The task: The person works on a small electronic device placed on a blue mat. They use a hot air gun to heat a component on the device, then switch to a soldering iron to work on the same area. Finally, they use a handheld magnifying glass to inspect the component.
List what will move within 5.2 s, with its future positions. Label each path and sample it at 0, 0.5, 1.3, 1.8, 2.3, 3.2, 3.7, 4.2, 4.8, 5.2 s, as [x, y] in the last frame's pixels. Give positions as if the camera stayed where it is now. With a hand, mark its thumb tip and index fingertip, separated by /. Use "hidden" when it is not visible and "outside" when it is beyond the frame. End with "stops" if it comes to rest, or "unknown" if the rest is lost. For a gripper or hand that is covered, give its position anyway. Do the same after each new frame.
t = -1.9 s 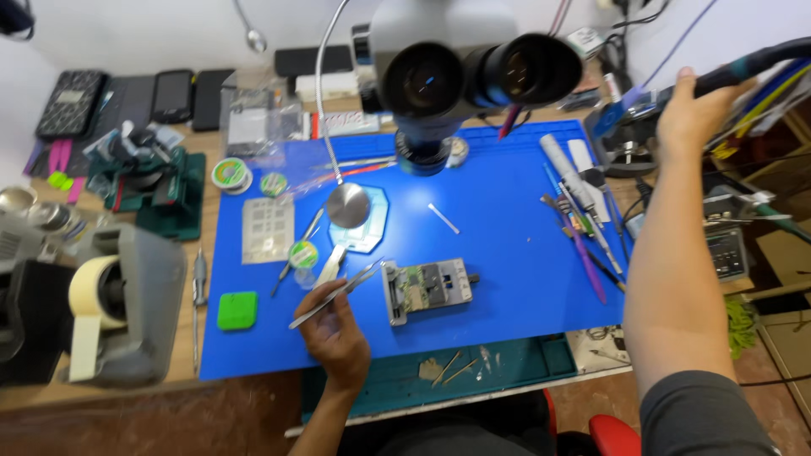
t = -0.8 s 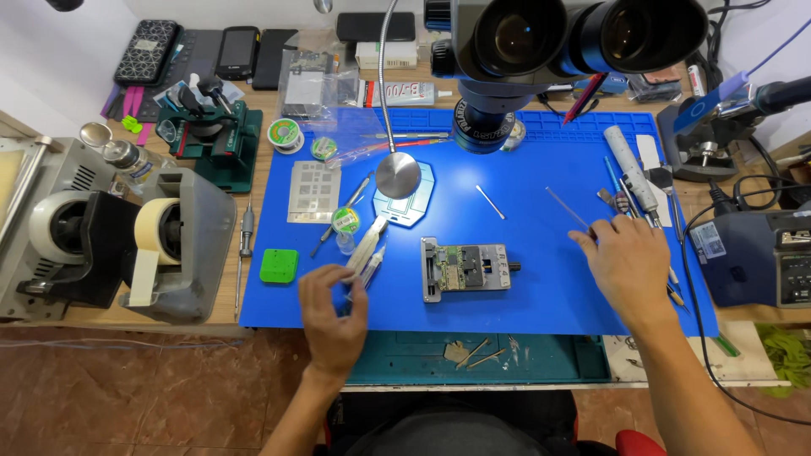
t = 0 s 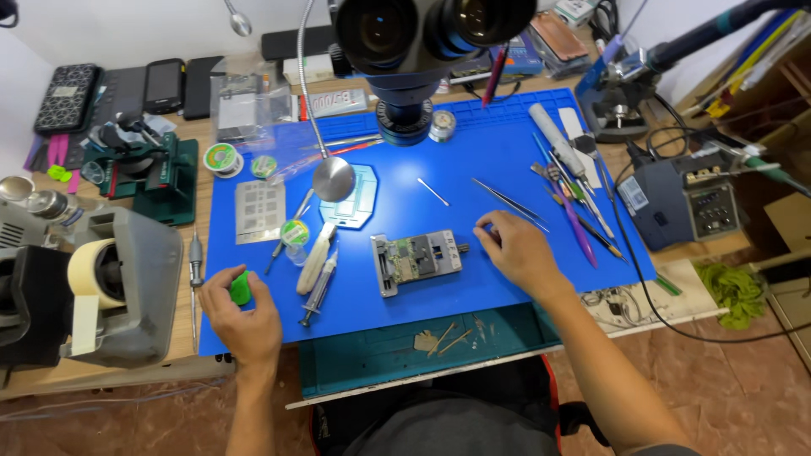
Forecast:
grey holder with circuit board: [417, 260] [417, 260] [417, 260] [416, 260] [464, 220] [455, 212] stops
flux syringe with purple label: [319, 288] [319, 288] [319, 288] [319, 288] [319, 288] [319, 288] [319, 288] [335, 280] [390, 254] [522, 168]
white handheld magnifier: [316, 258] [316, 258] [316, 258] [316, 258] [316, 258] [316, 258] [316, 258] [331, 259] stops
left hand: [248, 275]/[243, 269] [243, 275]/[247, 269] [273, 279]/[273, 277] [279, 289]/[279, 283] [351, 285]/[353, 276] [382, 275]/[379, 271] [303, 293]/[288, 287] [318, 291]/[309, 279] [315, 283]/[310, 276] [340, 277]/[319, 264]
right hand: [475, 233]/[477, 227] [476, 228]/[476, 223] [479, 304]/[472, 258] [432, 285]/[417, 221] [458, 248]/[492, 205] [432, 236]/[480, 192] [354, 262]/[357, 245] [332, 315]/[345, 290] [382, 282]/[382, 269] [525, 187]/[536, 167]

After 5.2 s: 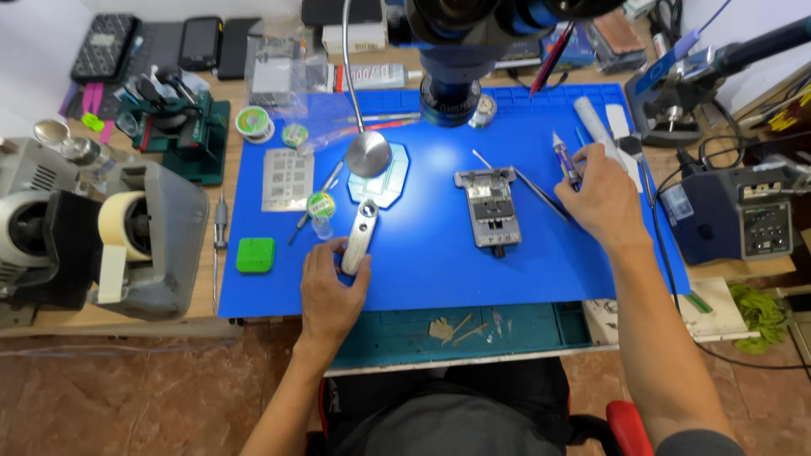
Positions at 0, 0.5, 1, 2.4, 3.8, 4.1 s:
white handheld magnifier: [360, 236] [366, 237] [379, 241] [352, 253] stops
teal octagonal pad: [379, 177] [379, 177] [379, 177] [406, 243] [400, 259] [399, 259]
left hand: [367, 254]/[346, 239] [363, 261]/[352, 241] [378, 266]/[364, 246] [351, 273]/[338, 254] [359, 273]/[335, 247] [328, 242]/[298, 223]
right hand: [566, 182]/[581, 162] [461, 250]/[461, 237] [407, 213]/[412, 213] [404, 296]/[399, 212] [395, 301]/[394, 246] [403, 264]/[401, 245]

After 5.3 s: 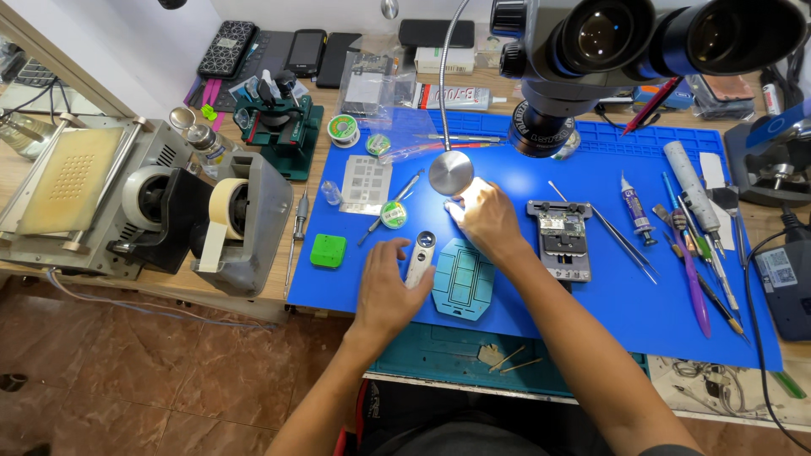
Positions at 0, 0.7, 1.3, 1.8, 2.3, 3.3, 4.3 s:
teal octagonal pad: [463, 279] [463, 279] [465, 274] [477, 264] stops
tiny square chip: [450, 204] [466, 270] [472, 267] [472, 267] [472, 267] [479, 262] [481, 266]
left hand: [430, 271]/[408, 244] [418, 271]/[407, 242] [467, 312]/[445, 265] [484, 304]/[460, 254] [482, 302]/[460, 255] [474, 263]/[472, 250] [476, 263]/[475, 256]
right hand: [454, 201]/[458, 201] [470, 273]/[473, 266] [484, 315]/[485, 275] [493, 307]/[500, 272] [499, 306]/[504, 272] [511, 292]/[510, 273] [510, 292]/[511, 275]

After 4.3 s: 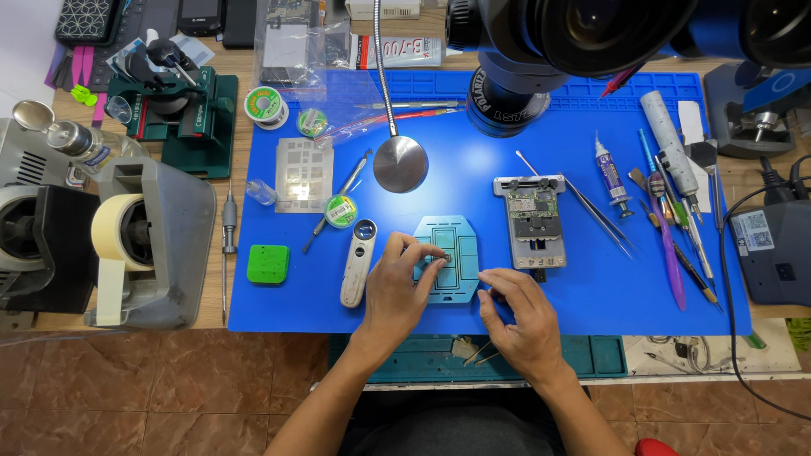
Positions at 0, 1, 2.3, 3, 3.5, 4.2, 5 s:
flux syringe with purple label: [611, 176] [611, 176] [611, 176] [646, 198] [601, 257] [523, 242] [518, 246]
left hand: [441, 261]/[439, 252] [418, 257]/[429, 241] [438, 270]/[437, 248] [471, 307]/[421, 247] [458, 304]/[426, 237] [448, 306]/[431, 240] [448, 305]/[429, 238]
right hand: [481, 294]/[481, 275] [473, 296]/[477, 273] [655, 257]/[652, 241] [633, 216]/[660, 207] [642, 258]/[633, 216] [578, 229]/[527, 255] [550, 223]/[521, 259]

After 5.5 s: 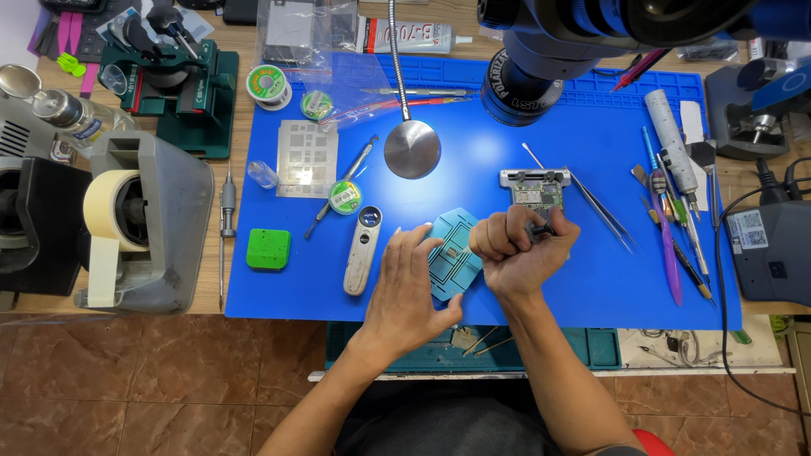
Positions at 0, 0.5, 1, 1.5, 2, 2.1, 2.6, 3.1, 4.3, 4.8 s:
flux syringe with purple label: [527, 232] [527, 232] [527, 233] [528, 234] [629, 249] [674, 237] [630, 191] [637, 190] stops
green and black soldering iron: outside outside outside outside outside outside outside outside [516, 299] [511, 293]
left hand: [454, 298]/[442, 238] [455, 297]/[445, 253] [456, 296]/[449, 254] [455, 297]/[449, 254] [460, 298]/[451, 255] [458, 297]/[449, 255] [464, 297]/[449, 244] [458, 299]/[445, 243] stops
right hand: [558, 209]/[528, 246] [558, 206]/[528, 245] [559, 208]/[529, 246] [560, 211]/[529, 247] [690, 240]/[623, 268] [762, 233]/[672, 250] [623, 184]/[647, 170] outside [497, 292]/[503, 283] [498, 292]/[502, 280]

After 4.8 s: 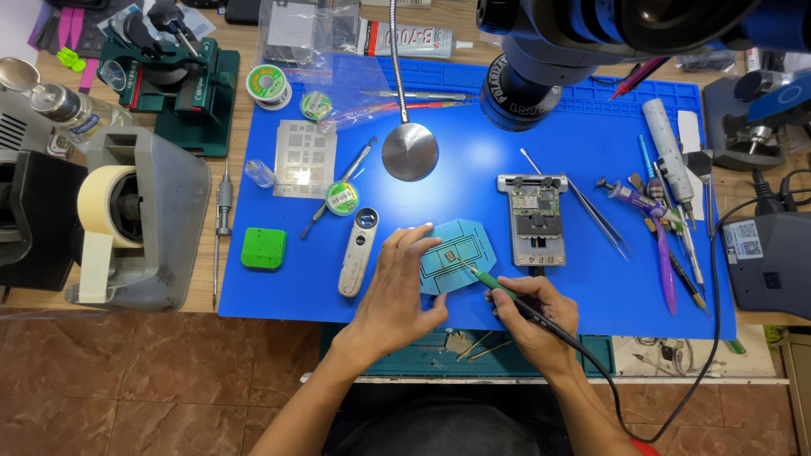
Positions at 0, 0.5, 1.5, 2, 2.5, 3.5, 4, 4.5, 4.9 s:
teal octagonal pad: [454, 256] [458, 259] [450, 254] [453, 255] [465, 262] [468, 266] [467, 264] [457, 261] [457, 260]
green and black soldering iron: [509, 295] [547, 304] outside outside outside outside outside outside outside
right hand: [496, 294]/[500, 283] [533, 300]/[534, 290] outside outside outside outside outside outside outside

